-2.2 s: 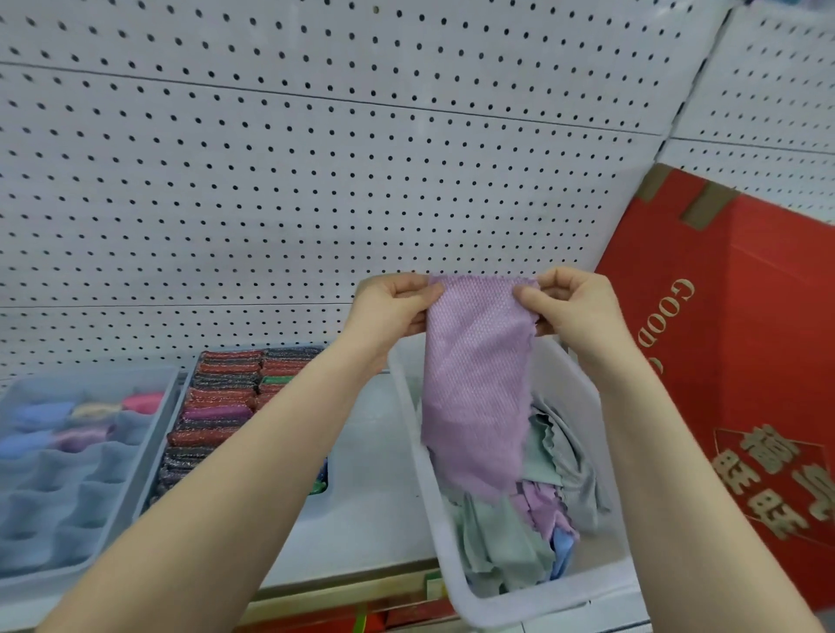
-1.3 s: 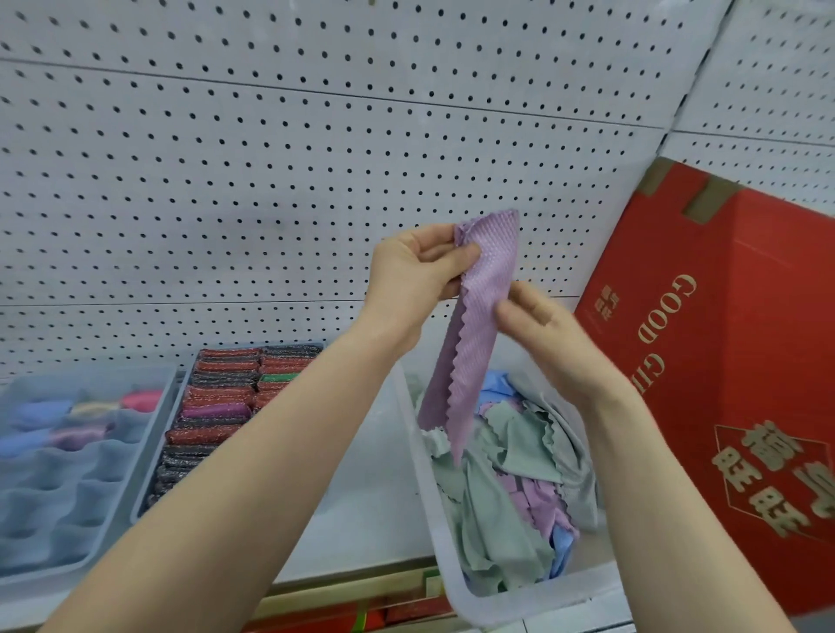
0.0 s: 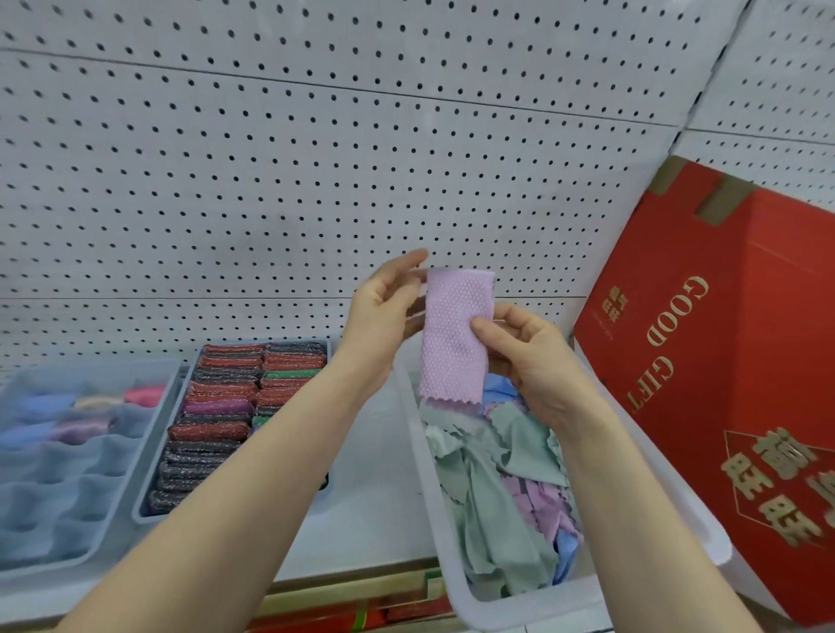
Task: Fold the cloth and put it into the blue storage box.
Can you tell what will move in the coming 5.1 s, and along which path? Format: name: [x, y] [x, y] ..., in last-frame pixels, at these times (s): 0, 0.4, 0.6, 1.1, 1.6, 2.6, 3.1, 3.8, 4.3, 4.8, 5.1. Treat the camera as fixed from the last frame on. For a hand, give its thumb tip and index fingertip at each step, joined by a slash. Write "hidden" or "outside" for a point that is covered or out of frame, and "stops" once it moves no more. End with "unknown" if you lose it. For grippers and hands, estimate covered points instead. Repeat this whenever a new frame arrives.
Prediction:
lilac cloth: [457, 335] [446, 324] [440, 323] [445, 315] [441, 328] [344, 382] [120, 426] [112, 415] [117, 421] [127, 425] [127, 425]
left hand: [417, 279]/[436, 264] [437, 324]/[437, 308] [430, 323]/[430, 307] [430, 352]/[429, 304] [456, 324]/[436, 302] [333, 386]/[330, 359] [108, 433]/[114, 401] [75, 431]/[97, 413] [71, 431]/[90, 417] [214, 402]/[231, 380] [390, 382]/[402, 363]
right hand: [476, 326]/[468, 320] [483, 353]/[468, 291] [457, 356]/[461, 321] [479, 316]/[471, 338] [471, 318]/[476, 348] [371, 362]/[355, 358] [134, 436]/[139, 427] [149, 444]/[134, 424] [130, 420]/[128, 410] [332, 401]/[336, 379] [521, 409]/[516, 391]

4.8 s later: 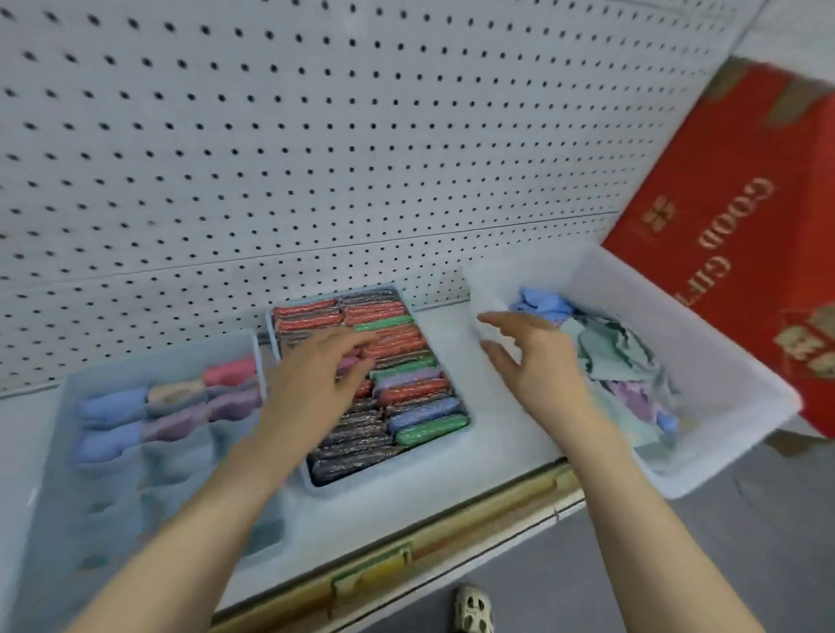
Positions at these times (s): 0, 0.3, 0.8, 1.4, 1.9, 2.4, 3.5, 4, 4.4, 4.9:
blue cloth: [544, 307] [544, 307] [547, 305] [652, 283] [634, 240] [625, 272] [645, 262] [653, 308] [618, 286] [633, 266]
left hand: [371, 361]/[379, 335] [525, 313]/[531, 293] [531, 302]/[529, 283] [604, 202]/[609, 201] [567, 174]/[575, 173] [626, 182]/[644, 186] [512, 194]/[527, 187] [652, 216]/[662, 218] [622, 233]/[677, 148] [604, 197]/[609, 182]
right hand: [487, 340]/[483, 318] [611, 321]/[597, 307] [553, 288]/[572, 293] [661, 218]/[670, 222] [718, 213]/[700, 203] [663, 264]/[647, 270] [756, 233]/[709, 242] [661, 229]/[667, 226] [638, 228]/[641, 232] [679, 196]/[678, 206]

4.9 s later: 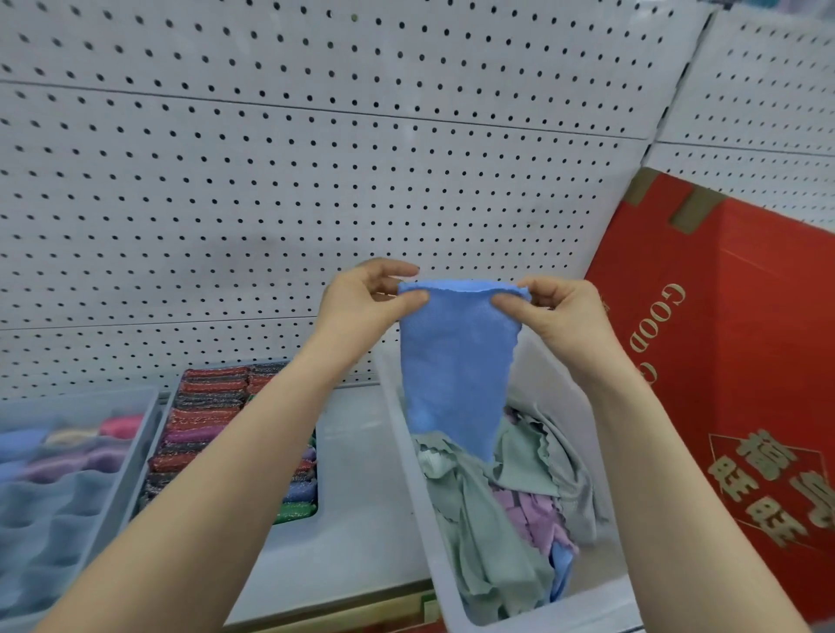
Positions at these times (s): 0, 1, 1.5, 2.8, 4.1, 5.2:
blue cloth: [457, 363] [458, 347] [467, 362] [460, 347] [409, 434] outside
left hand: [421, 293]/[422, 280] [458, 283]/[455, 255] [434, 270]/[454, 290] [429, 362]/[456, 333] [391, 429]/[387, 408] outside
right hand: [497, 297]/[500, 307] [511, 267]/[488, 284] [467, 343]/[458, 341] [479, 324]/[466, 318] [437, 405]/[423, 399] outside

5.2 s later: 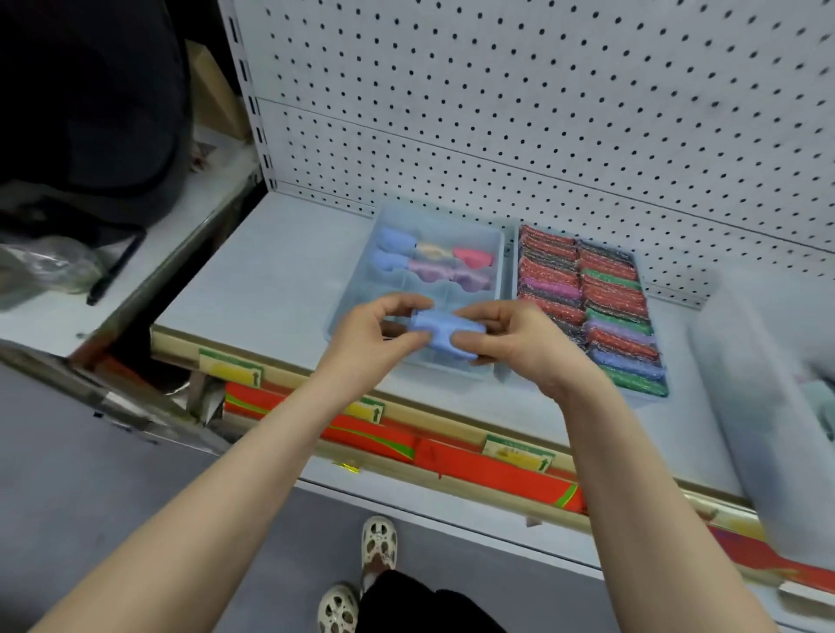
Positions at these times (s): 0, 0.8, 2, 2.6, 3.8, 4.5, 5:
blue cloth: [446, 332] [380, 287] [362, 281] stops
left hand: [425, 335]/[430, 306] [343, 280]/[349, 257] [431, 272]/[448, 254] outside outside outside outside
right hand: [456, 340]/[455, 323] [385, 284]/[379, 274] [574, 339]/[572, 320] [810, 450]/[814, 448] outside outside outside

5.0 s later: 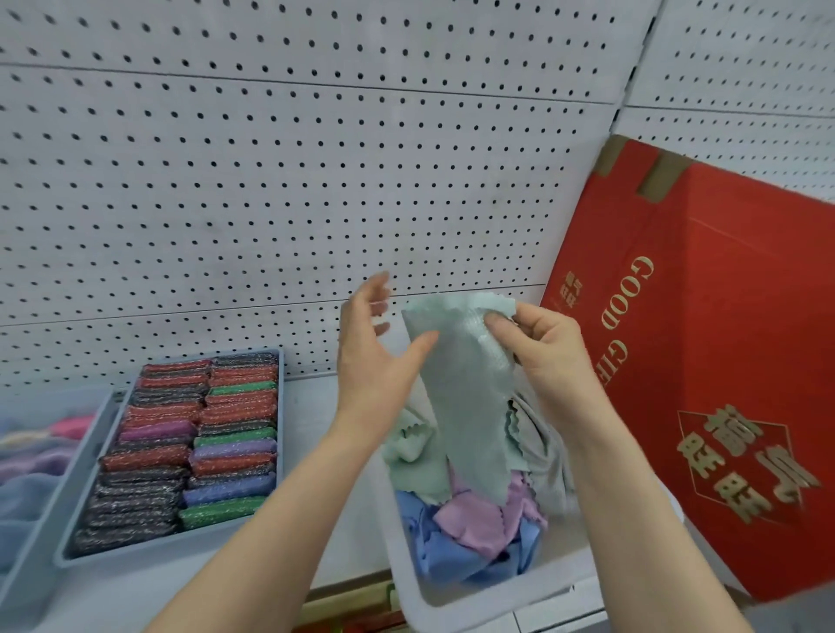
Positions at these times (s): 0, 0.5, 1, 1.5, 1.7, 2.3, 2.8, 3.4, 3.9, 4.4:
pale green cloth: [467, 385] [442, 375] [469, 396] [451, 365] [463, 359] [485, 362] [458, 367] [437, 369] [436, 396] [300, 502]
left hand: [433, 332]/[396, 276] [451, 289]/[419, 336] [437, 285]/[434, 325] [453, 299]/[474, 283] [454, 275]/[474, 268] [448, 361]/[457, 347] [449, 364]/[455, 358] [437, 386]/[436, 355] [441, 408]/[430, 380] [268, 488]/[288, 475]
right hand: [487, 317]/[474, 312] [487, 350]/[493, 319] [499, 298]/[513, 310] [512, 303]/[506, 292] [464, 373]/[451, 359] [489, 359]/[474, 347] [497, 353]/[479, 305] [465, 390]/[463, 380] [455, 396]/[467, 380] [339, 481]/[314, 488]

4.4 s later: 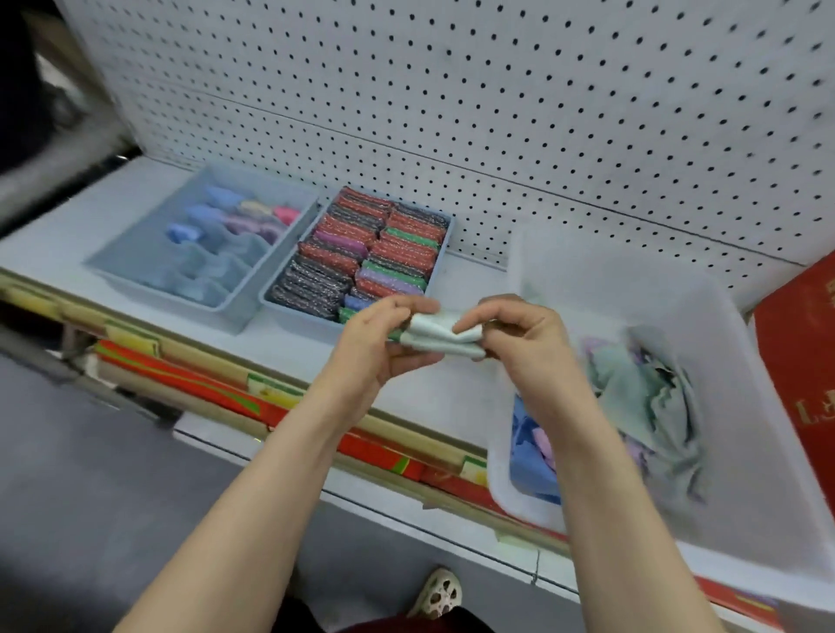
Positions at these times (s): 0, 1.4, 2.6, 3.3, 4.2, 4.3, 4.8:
pale green cloth: [442, 335] [228, 242] [221, 244] stops
pink-purple cloth: [545, 446] hidden hidden [572, 434] [700, 333] [713, 379] [675, 341]
left hand: [413, 317]/[435, 314] [189, 233]/[199, 234] [339, 264]/[356, 249] [605, 377]/[619, 357] [722, 279]/[697, 247] [747, 353]/[742, 307] [732, 210]/[759, 223]
right hand: [473, 343]/[457, 331] [228, 245]/[230, 240] [441, 357]/[446, 334] [596, 439]/[601, 435] [781, 288]/[784, 276] [765, 285]/[766, 274] [744, 325]/[710, 290]

